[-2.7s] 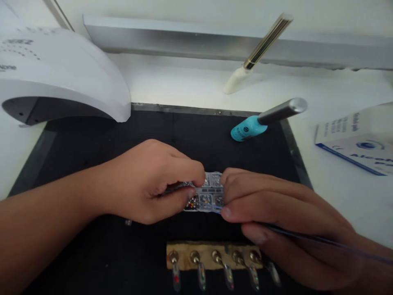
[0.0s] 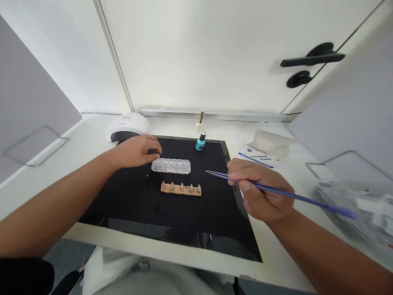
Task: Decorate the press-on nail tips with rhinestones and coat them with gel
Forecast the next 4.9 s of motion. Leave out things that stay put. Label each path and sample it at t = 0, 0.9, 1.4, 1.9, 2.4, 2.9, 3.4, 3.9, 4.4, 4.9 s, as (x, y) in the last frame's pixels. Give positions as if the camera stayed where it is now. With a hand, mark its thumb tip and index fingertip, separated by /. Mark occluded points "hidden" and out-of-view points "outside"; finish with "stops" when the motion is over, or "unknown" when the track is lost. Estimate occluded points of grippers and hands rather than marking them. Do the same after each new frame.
blue tweezers: (279, 193) (210, 148) (203, 160) (196, 161) (193, 160) (197, 157) (199, 162) (200, 151) (204, 146) (202, 142)
left hand: (159, 154)/(159, 155) (172, 168)/(169, 170) (172, 158)/(174, 162) (170, 160)/(175, 161) (170, 160)/(175, 159) (172, 160)/(173, 161) (171, 159)/(174, 160) (172, 163)/(172, 165) (170, 171)/(170, 173) (170, 171)/(178, 165)
right hand: (238, 185)/(229, 179) (200, 154)/(192, 150) (187, 167)/(181, 165) (182, 165)/(178, 165) (185, 162)/(181, 163) (187, 160)/(183, 163) (185, 167)/(181, 166) (195, 154)/(190, 155) (196, 152)/(193, 158) (197, 148)/(193, 151)

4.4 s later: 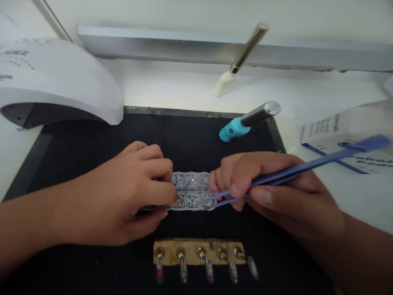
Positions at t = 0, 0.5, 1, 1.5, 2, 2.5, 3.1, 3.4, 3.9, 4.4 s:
blue tweezers: (295, 170) (295, 160) (287, 166) (274, 177) (303, 156) (317, 156) (329, 228) (293, 252) (280, 243) (275, 241)
clear rhinestone compartment box: (179, 191) (174, 192) (167, 192) (177, 191) (186, 191) (159, 184) (189, 196) stops
left hand: (164, 205)/(164, 208) (163, 200)/(181, 185) (159, 200)/(174, 184) (174, 202)/(179, 182) (194, 207)/(179, 193) (194, 212)/(185, 194) (192, 188)/(185, 191) (188, 192)/(180, 195) (186, 191)/(181, 193) (183, 193)/(180, 193)
right hand: (255, 192)/(236, 201) (262, 178)/(243, 186) (254, 183)/(235, 190) (249, 192)/(225, 197) (281, 156)/(244, 178) (300, 144)/(256, 174) (251, 222)/(235, 231) (227, 236)/(225, 238) (219, 225)/(215, 227) (231, 238)/(216, 233)

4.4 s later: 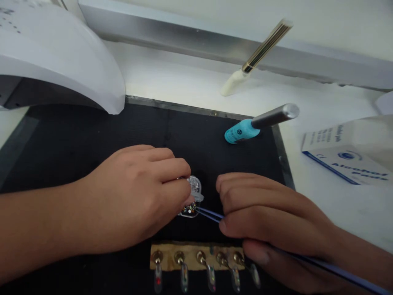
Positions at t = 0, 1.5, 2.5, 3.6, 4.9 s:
blue tweezers: (298, 256) (295, 258) (299, 257) (287, 211) (288, 240)
right hand: (247, 251)/(225, 241) (240, 237)/(221, 234) (237, 241)/(222, 235) (230, 193)/(226, 211) (234, 227)/(219, 228)

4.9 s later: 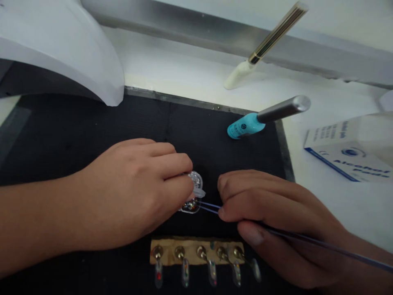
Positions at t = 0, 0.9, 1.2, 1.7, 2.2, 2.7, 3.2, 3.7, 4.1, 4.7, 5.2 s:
blue tweezers: (298, 238) (298, 251) (300, 254) (302, 253) (301, 252) (301, 229) (293, 167) (295, 185) (296, 210) (295, 214) (224, 227)
right hand: (240, 223)/(223, 224) (232, 231)/(221, 228) (233, 237)/(221, 230) (234, 233)/(219, 227) (222, 249)/(212, 221) (242, 210)/(224, 215) (232, 170)/(224, 183) (225, 181)/(223, 200) (229, 204)/(223, 217) (236, 207)/(223, 221) (234, 245)/(230, 251)

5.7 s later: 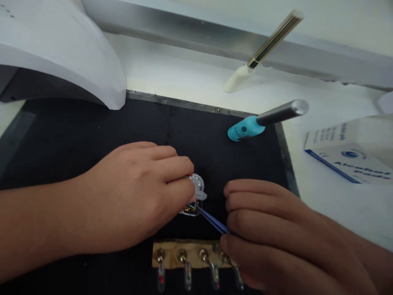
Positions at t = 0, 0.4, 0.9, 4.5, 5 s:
blue tweezers: (226, 231) (235, 245) hidden hidden hidden
clear rhinestone compartment box: (195, 195) (194, 195) (183, 203) (157, 177) (157, 177)
left hand: (186, 194)/(184, 192) (190, 192)/(182, 191) (184, 227)/(192, 221) unknown
right hand: (225, 241)/(229, 254) (243, 271)/(236, 273) unknown

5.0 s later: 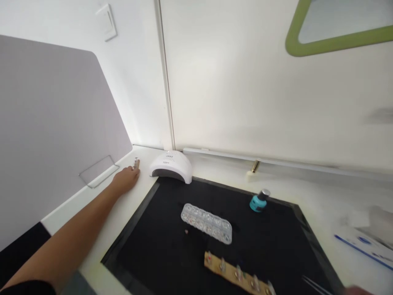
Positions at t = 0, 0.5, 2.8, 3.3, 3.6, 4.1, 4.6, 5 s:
blue tweezers: hidden outside outside outside outside (308, 276) (302, 268) (304, 280)
cardboard strip with pale nail tips: (136, 166) (123, 196) (168, 187) hidden hidden hidden hidden hidden
left hand: (139, 178)/(137, 172) (119, 207)/(121, 196) unknown

